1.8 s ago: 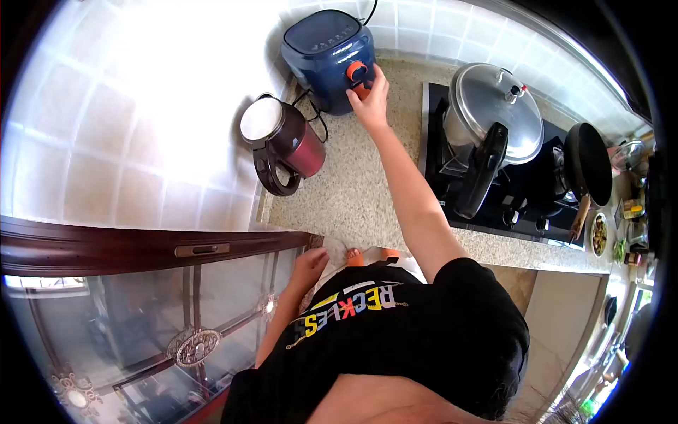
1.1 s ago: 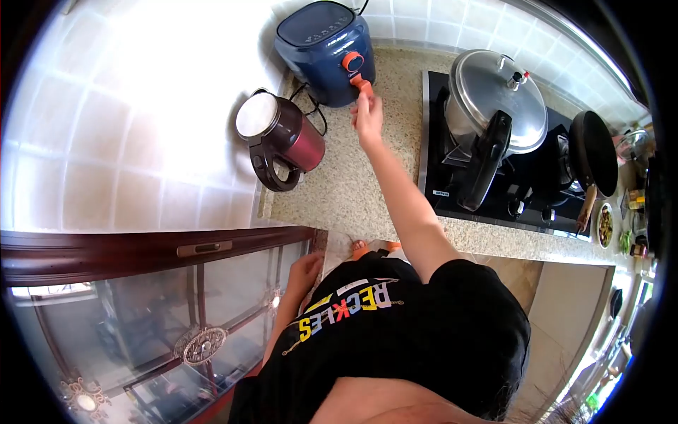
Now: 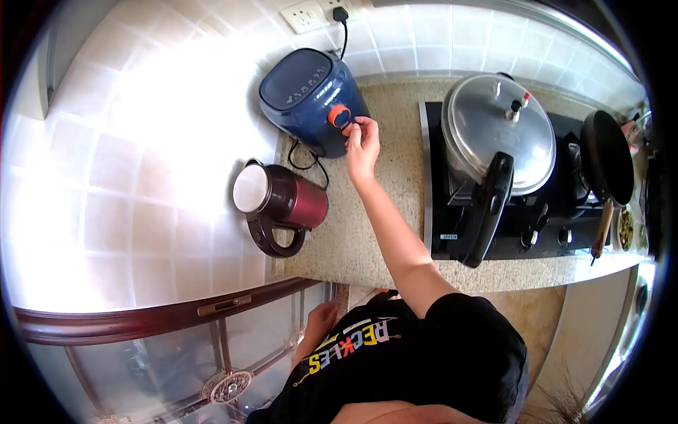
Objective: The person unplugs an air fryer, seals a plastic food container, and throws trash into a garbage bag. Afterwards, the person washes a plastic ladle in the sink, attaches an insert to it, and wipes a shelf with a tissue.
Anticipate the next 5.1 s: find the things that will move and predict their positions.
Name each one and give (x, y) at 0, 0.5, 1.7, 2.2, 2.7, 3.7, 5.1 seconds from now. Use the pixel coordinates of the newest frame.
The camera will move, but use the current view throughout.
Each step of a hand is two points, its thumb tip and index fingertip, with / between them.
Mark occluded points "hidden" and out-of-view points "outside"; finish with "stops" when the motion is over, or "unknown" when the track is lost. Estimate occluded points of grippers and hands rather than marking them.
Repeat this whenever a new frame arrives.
black power plug with cord: hidden hidden hidden hidden (335, 45) (310, 39) (307, 30)
right hand: (355, 124)/(355, 120) (312, 21)/(325, 11) (337, 46)/(327, 46) (339, 49)/(340, 54) (330, 46)/(337, 46) (302, 41)/(310, 34) (305, 31)/(307, 24)

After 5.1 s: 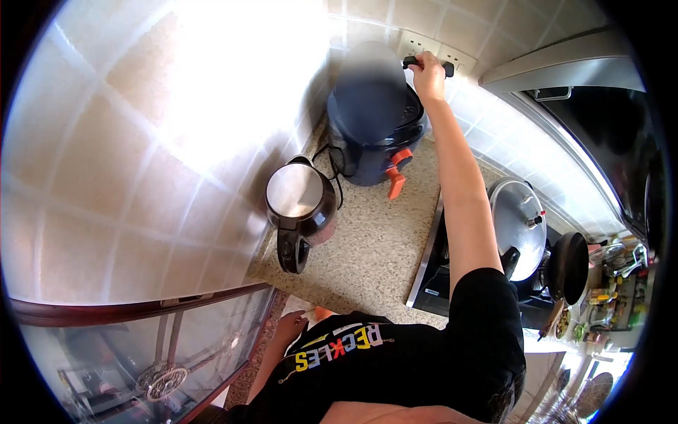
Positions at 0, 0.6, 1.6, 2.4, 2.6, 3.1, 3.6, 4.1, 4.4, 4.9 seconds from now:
left hand: (307, 320)/(303, 312) (305, 320)/(302, 312) (300, 314)/(298, 308) (299, 313)/(297, 305) (303, 305)/(300, 303) (297, 318)/(294, 310) (295, 315)/(293, 307) (295, 323)/(293, 315) (298, 333)/(297, 326) (288, 328)/(289, 326)
right hand: (413, 63)/(420, 58) (410, 62)/(414, 55) (408, 61)/(415, 57) (410, 54)/(422, 55) (409, 52)/(421, 51) (420, 53)/(429, 62) (420, 51)/(435, 58) (411, 184)/(416, 182) (395, 195)/(402, 192) (362, 255)/(362, 249)

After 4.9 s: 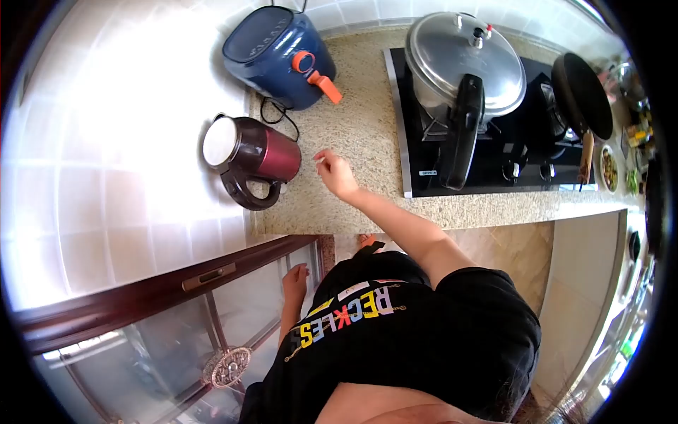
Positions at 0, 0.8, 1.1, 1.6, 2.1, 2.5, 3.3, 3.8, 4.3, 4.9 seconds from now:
left hand: (303, 268)/(305, 266) (321, 247)/(322, 246) (319, 245)/(320, 244) (311, 246)/(314, 244) (351, 241)/(357, 241) (426, 272)/(428, 273) (570, 331)/(565, 333) (593, 363)/(587, 366) unknown
right hand: (321, 165)/(319, 159) (363, 174)/(362, 171) (363, 174)/(362, 172) (364, 213)/(364, 209) (414, 268)/(414, 264) (470, 308)/(472, 304) (533, 366)/(534, 364) (544, 386)/(544, 385) (542, 411)/(541, 410) outside

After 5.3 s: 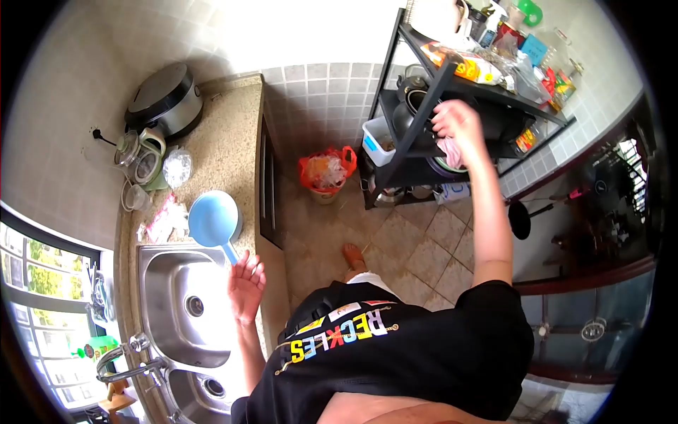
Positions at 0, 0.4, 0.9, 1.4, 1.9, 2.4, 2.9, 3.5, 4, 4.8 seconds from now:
white paper tissue: hidden hidden (486, 0) (306, 163) (265, 212) (289, 213) (301, 203) (295, 214) (295, 224) (243, 112)
left hand: (231, 267)/(247, 253) (272, 198)/(284, 186) (295, 159)/(307, 152) (295, 168)/(305, 162) (270, 220)/(284, 206) (273, 220)/(280, 207) (294, 204)/(291, 202) (299, 206)/(270, 203) (268, 255)/(246, 244) (227, 253)/(235, 252)
right hand: (444, 111)/(438, 111) (457, 14)/(470, 27) outside (297, 184)/(292, 183) (259, 202)/(255, 203) (276, 237)/(271, 236) (270, 180)/(279, 190) (276, 198)/(282, 210) (278, 208)/(281, 214) (237, 106)/(241, 101)

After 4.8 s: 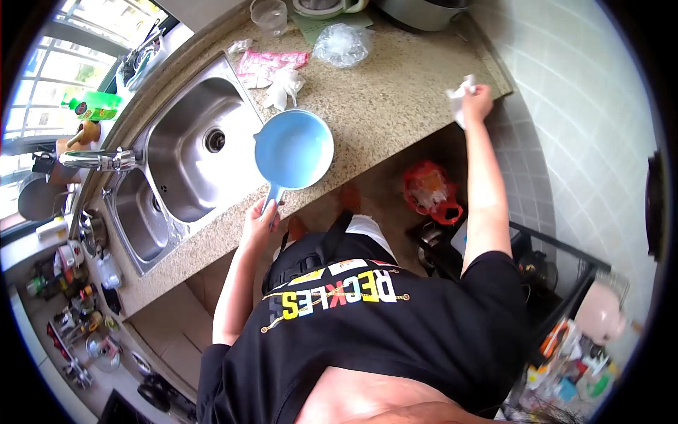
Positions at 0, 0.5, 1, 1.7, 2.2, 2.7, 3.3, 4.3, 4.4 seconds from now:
white paper tissue: (462, 99) (329, 96) (286, 149) (271, 172) (419, 98) (269, 186) (168, 254) (308, 189) (337, 176)
light blue plastic ladle: (293, 151) (225, 169) (210, 204) (201, 229) (182, 277) (172, 285) (178, 321) (238, 178) (268, 159)
left hand: (274, 201)/(282, 204) (240, 221)/(249, 220) (235, 251)/(244, 248) (228, 267)/(236, 263) (211, 299)/(217, 295) (200, 308)/(205, 304) (207, 335)/(210, 332) (230, 238)/(239, 240) (254, 217)/(261, 219)
right hand: (466, 87)/(474, 89) (334, 103)/(336, 99) (291, 147)/(286, 148) (275, 180)/(271, 179) (420, 98)/(419, 93) (274, 201)/(268, 189) (169, 264)/(169, 255) (314, 173)/(308, 170) (346, 160)/(339, 158)

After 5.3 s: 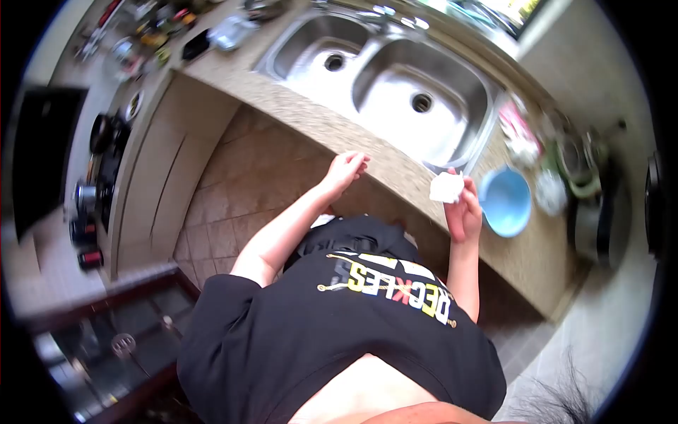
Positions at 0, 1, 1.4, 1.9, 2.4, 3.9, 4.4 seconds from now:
white paper tissue: (446, 188) (240, 80) (210, 60) (216, 65) (199, 65) (213, 62) (210, 62)
black plastic food container: (196, 45) (196, 45) (196, 45) (196, 45) (197, 45) (167, 73) (167, 74)
left hand: (362, 154)/(368, 161) (185, 129)/(191, 128) (173, 81)/(178, 80) (177, 59)/(180, 60) (180, 55)/(182, 56) (152, 87)/(154, 87) (152, 87)/(154, 87)
right hand: (465, 195)/(465, 175) (243, 74)/(245, 69) (214, 51)/(213, 50) (219, 57)/(222, 55) (202, 59)/(203, 57) (215, 51)/(219, 53) (212, 52)/(217, 54)

